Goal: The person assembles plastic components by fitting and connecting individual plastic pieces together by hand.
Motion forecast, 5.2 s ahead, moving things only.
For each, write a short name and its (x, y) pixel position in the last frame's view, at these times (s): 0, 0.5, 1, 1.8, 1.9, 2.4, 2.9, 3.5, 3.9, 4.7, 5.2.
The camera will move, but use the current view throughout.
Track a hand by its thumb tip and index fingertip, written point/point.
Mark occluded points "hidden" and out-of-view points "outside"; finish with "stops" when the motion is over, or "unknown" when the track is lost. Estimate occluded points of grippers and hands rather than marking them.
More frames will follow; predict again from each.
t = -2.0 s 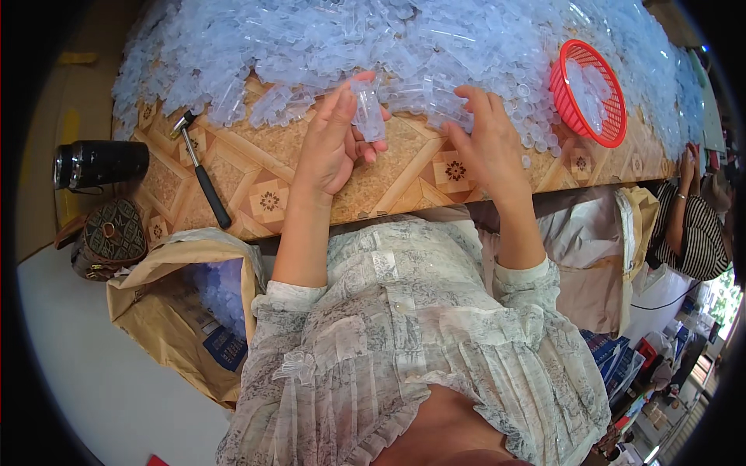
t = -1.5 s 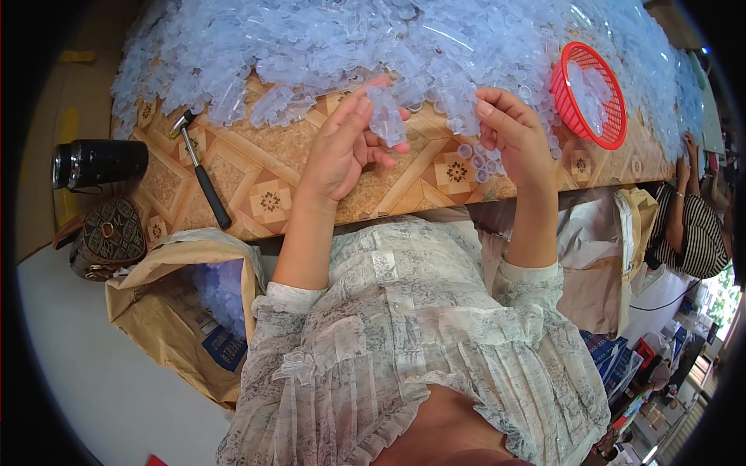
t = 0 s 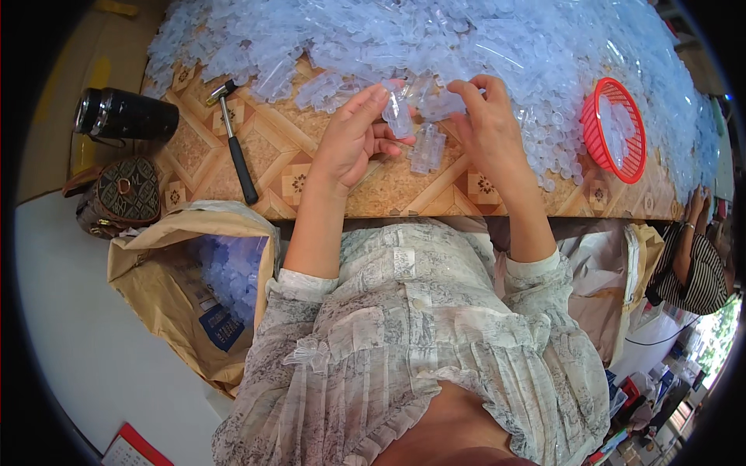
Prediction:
translucent plastic housing: (396, 112) (415, 116) (390, 148) (381, 162) (382, 154) (383, 118) (392, 108) (403, 104) (412, 106) (388, 102) (389, 93)
clear plastic shell piece: hidden hidden hidden hidden hidden (427, 47) (426, 67) (434, 104) (424, 110) hidden hidden
left hand: (378, 91)/(399, 85) (400, 99)/(413, 92) (389, 131)/(400, 119) (371, 144)/(388, 131) (372, 137)/(390, 124) (362, 101)/(381, 89) (358, 87)/(389, 82) (368, 89)/(397, 76) (395, 99)/(399, 74) (375, 91)/(379, 76) (362, 82)/(376, 69)
right hand: (462, 114)/(458, 87) (486, 101)/(488, 82) (384, 78)/(377, 71) (351, 82)/(338, 66) (376, 56)/(372, 39) (414, 54)/(418, 37) (421, 74)/(419, 66) (446, 113)/(430, 87) (427, 121)/(426, 92) (418, 14)/(398, 1) (422, 35)/(427, 22)

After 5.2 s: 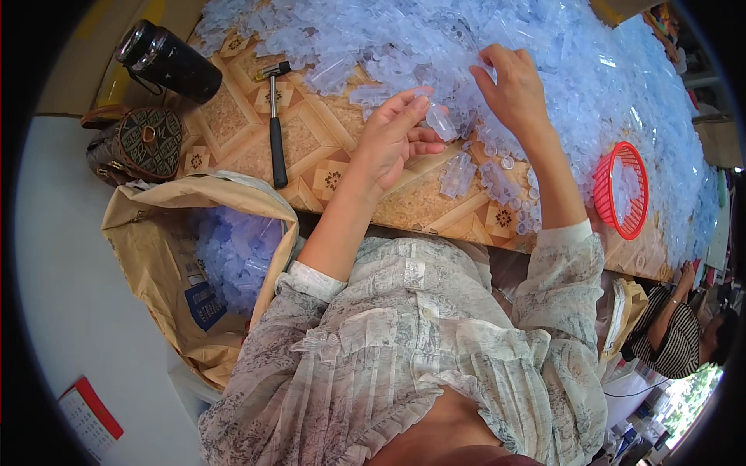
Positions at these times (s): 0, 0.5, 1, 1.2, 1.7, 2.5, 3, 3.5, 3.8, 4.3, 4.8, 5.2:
translucent plastic housing: (437, 118) (436, 102) (426, 107) (429, 106) (432, 108) (454, 118) (464, 116) (460, 122) (459, 124) (462, 126) (464, 134) (453, 156)
small clear plastic piece: hidden hidden hidden hidden (483, 36) (466, 118) (476, 122) hidden hidden hidden hidden hidden
left hand: (417, 101)/(428, 92) (418, 89)/(422, 83) (407, 91)/(414, 84) (411, 92)/(417, 84) (414, 91)/(421, 84) (442, 99)/(451, 90) (448, 112)/(454, 88) (448, 119)/(455, 93) (449, 123)/(452, 94) (453, 128)/(456, 97) (453, 123)/(454, 103) (450, 152)/(455, 126)
right hand: (476, 72)/(483, 62) (454, 102)/(463, 90) (507, 69)/(502, 51) (457, 49)/(458, 29) (481, 52)/(480, 38) (472, 116)/(474, 94) (471, 141)/(488, 102) (460, 146)/(474, 108) (459, 149)/(473, 111) (462, 153)/(476, 114) (456, 149)/(479, 109) (447, 176)/(473, 135)

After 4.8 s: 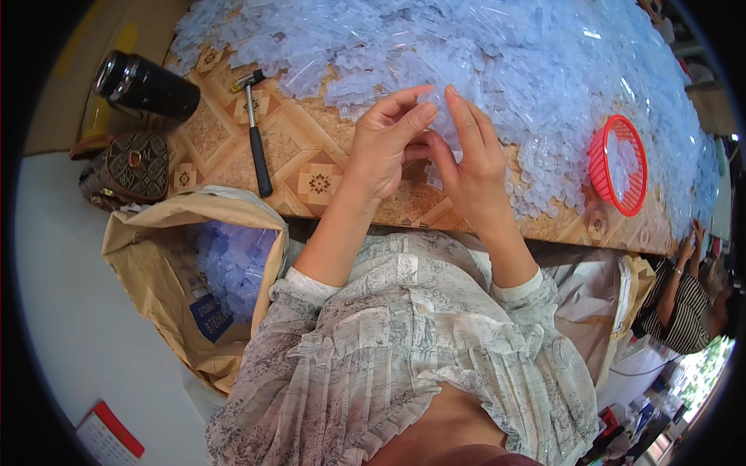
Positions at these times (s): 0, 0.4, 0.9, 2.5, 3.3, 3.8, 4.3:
translucent plastic housing: (443, 120) (454, 145) (428, 121) (465, 137) (449, 148) (431, 153) (411, 159)
left hand: (429, 110)/(429, 89) (429, 140)/(433, 113) (390, 90)/(418, 86) (498, 161)/(472, 124) (481, 153)/(459, 133) (422, 131)/(397, 118) (361, 92)/(336, 72)
right hand: (435, 137)/(453, 92) (428, 165)/(451, 120) (498, 146)/(507, 144) (496, 104)/(457, 106) (489, 109)/(448, 128) (503, 123)/(496, 124) (502, 183)/(508, 160)

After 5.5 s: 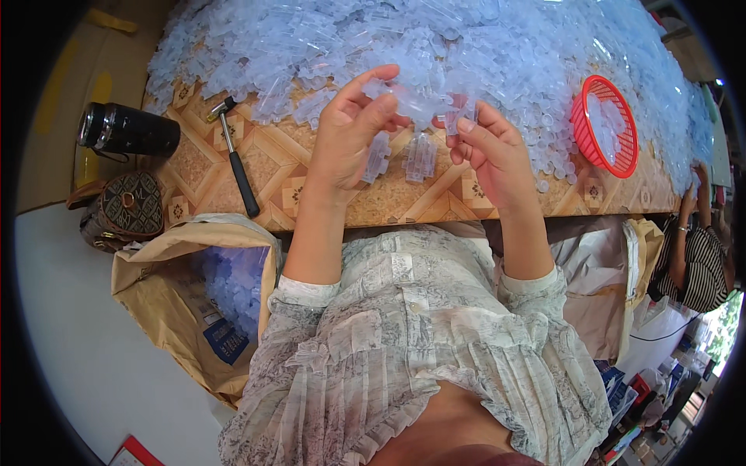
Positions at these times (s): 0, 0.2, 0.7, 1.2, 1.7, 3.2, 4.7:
translucent plastic housing: (402, 100) (407, 111) (410, 124) (412, 122) (417, 102) (420, 110) (423, 112)
ribbed clear plastic shell: (459, 114) (463, 101) (440, 139) (436, 137) (437, 108) (431, 117) (432, 121)
left hand: (397, 97)/(394, 71) (387, 95)/(404, 79) (388, 98)/(417, 89) (388, 98)/(408, 84) (395, 99)/(405, 71) (411, 115)/(408, 83) (411, 113)/(411, 83)
right hand: (465, 121)/(450, 102) (458, 116)/(451, 92) (456, 130)/(429, 103) (450, 132)/(434, 100) (432, 123)/(448, 84) (428, 137)/(432, 98) (423, 131)/(433, 86)

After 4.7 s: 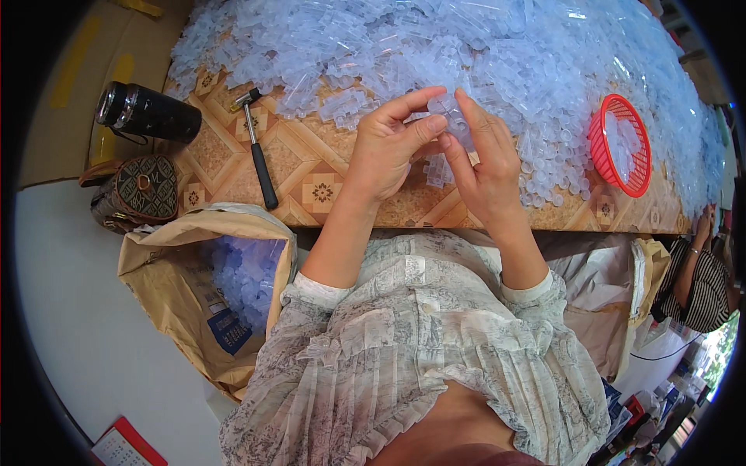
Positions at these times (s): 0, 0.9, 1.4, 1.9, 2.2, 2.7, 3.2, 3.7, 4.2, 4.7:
translucent plastic housing: (450, 119) (449, 121) (444, 123) (429, 117) (365, 86) hidden hidden hidden hidden hidden
ribbed clear plastic shell: (458, 128) (457, 129) (452, 132) (459, 113) (487, 116) (495, 110) (468, 102) (455, 97) (451, 99) (466, 98)
clear plastic shell piece: hidden hidden hidden hidden hidden hidden (417, 67) (437, 82) (441, 90) (452, 88)
left hand: (439, 119)/(440, 90) (430, 106)/(437, 92) (426, 107)/(435, 95) (396, 92)/(411, 85) (335, 66)/(343, 57) (412, 60)/(390, 47) (404, 69)/(398, 49) (426, 92)/(424, 59) (422, 85)/(418, 72) (432, 80)/(432, 56)
right hand: (448, 138)/(462, 94) (444, 133)/(458, 92) (441, 137)/(451, 96) (474, 119)/(462, 97) (503, 102)/(476, 99) (520, 108)/(491, 87) (488, 111)/(471, 85) (462, 109)/(465, 77) (450, 122)/(466, 81) (466, 118)/(485, 80)

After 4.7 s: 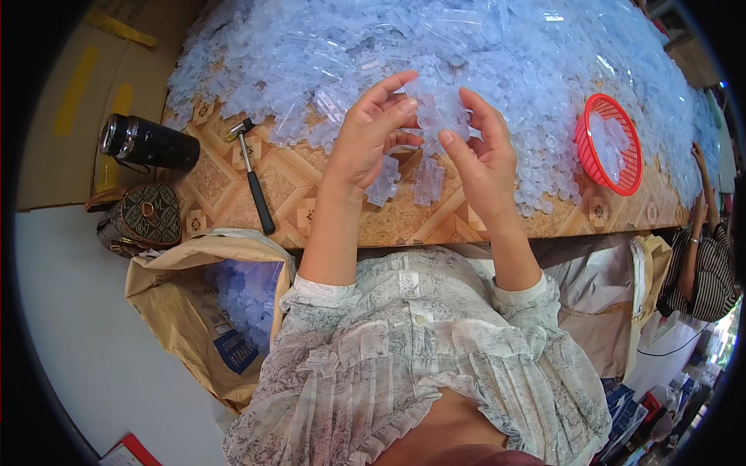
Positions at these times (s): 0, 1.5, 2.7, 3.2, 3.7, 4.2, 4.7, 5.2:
ribbed clear plastic shell: (445, 116) (444, 115) (453, 96) (435, 101) (433, 107) (434, 129) (420, 123) (411, 124)
small clear plastic piece: hidden (369, 9) (414, 82) (425, 93) hidden hidden hidden hidden
left hand: (410, 103)/(411, 78) (371, 16)/(365, 4) (413, 87)/(409, 55) (412, 95)/(424, 70) (421, 102)/(424, 74) (433, 116)/(441, 97) (399, 91)/(424, 88) (382, 77)/(417, 95)
right hand: (447, 136)/(463, 96) (433, 114)/(436, 91) (448, 120)/(467, 81) (435, 132)/(449, 83) (436, 137)/(442, 88) (427, 152)/(444, 115) (499, 172)/(502, 158) (504, 166)/(501, 153)

